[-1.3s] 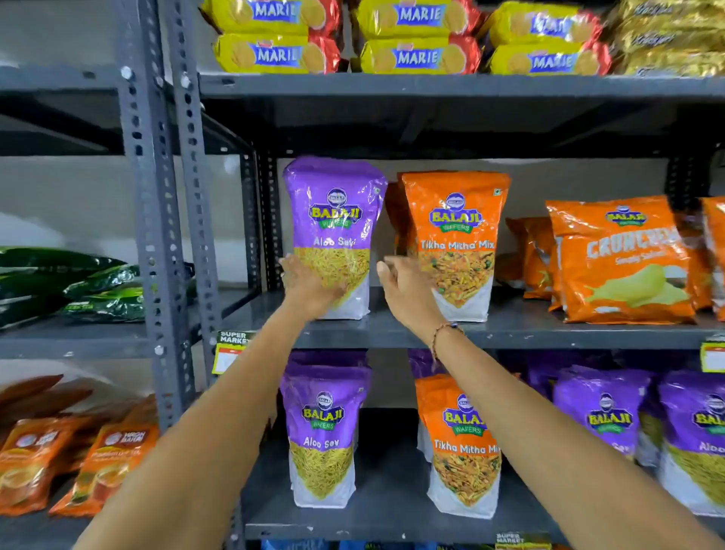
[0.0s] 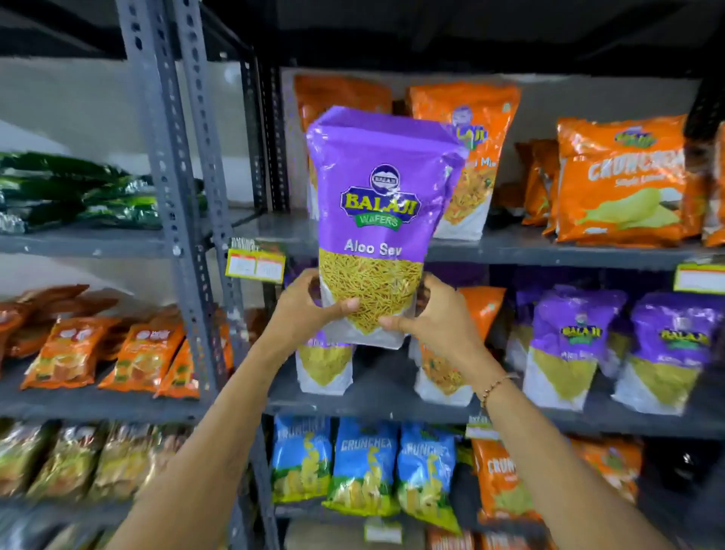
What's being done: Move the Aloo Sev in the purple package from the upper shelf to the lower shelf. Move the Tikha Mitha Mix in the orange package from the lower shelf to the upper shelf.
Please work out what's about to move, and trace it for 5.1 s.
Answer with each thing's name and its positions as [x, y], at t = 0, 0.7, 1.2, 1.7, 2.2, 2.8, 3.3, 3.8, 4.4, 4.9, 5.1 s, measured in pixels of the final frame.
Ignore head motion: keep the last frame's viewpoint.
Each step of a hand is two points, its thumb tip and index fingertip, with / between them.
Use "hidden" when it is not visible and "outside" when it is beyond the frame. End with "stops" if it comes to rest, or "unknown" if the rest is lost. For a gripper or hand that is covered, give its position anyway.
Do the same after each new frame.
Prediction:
purple Aloo Sev pouch: [377, 225] [392, 339] [394, 337] stops
orange Tikha Mitha Mix pouch: [459, 352] [459, 352] [459, 352] [459, 352] [459, 352] [462, 341] [482, 350] [525, 304] [390, 120] [336, 139] [330, 146]
left hand: [360, 302]/[336, 278] [376, 396]/[370, 373] [371, 385]/[370, 356] [369, 390]/[368, 381] [476, 393]/[450, 356] [449, 389]/[430, 361] [474, 412]/[459, 387] [489, 393]/[473, 353] [370, 218]/[362, 200] [321, 209]/[317, 196] [315, 213]/[311, 203]
right hand: [376, 320]/[398, 288] [388, 401]/[413, 374] [378, 388]/[406, 370] [381, 387]/[408, 364] [469, 373]/[491, 363] [470, 389]/[479, 374] [500, 405]/[511, 390] [525, 396]/[537, 370] [405, 207]/[418, 202] [346, 205]/[356, 195] [338, 209]/[349, 200]

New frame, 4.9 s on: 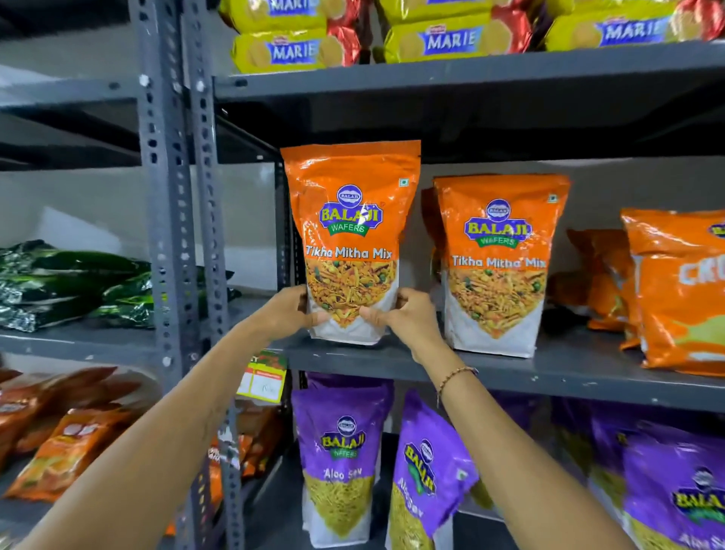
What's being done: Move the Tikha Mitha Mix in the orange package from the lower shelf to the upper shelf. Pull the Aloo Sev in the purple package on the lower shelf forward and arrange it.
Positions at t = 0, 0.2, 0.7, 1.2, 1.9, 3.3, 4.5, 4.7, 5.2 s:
purple Aloo Sev pouch: [428, 482] [428, 482] [428, 482] [428, 482] [428, 482] [506, 473] stops
orange Tikha Mitha Mix pouch: [351, 240] [346, 247] [354, 250] [354, 328] stops
purple Aloo Sev pouch: [341, 463] [341, 463] [341, 463] [341, 463] [341, 463] [341, 463] [341, 463] [338, 447] [343, 453]
left hand: [329, 318]/[328, 300] [323, 321]/[323, 308] [332, 321]/[326, 307] [333, 324]/[316, 292] [385, 536]/[382, 538] outside/[467, 521] [314, 501]/[299, 513] [332, 537]/[306, 516] [318, 536]/[312, 506]
right hand: [358, 315]/[372, 301] [350, 317]/[366, 304] [356, 312]/[375, 303] [367, 312]/[403, 291] outside outside/[521, 532] [377, 542]/[390, 517] [352, 536]/[377, 492] [338, 545]/[370, 523]

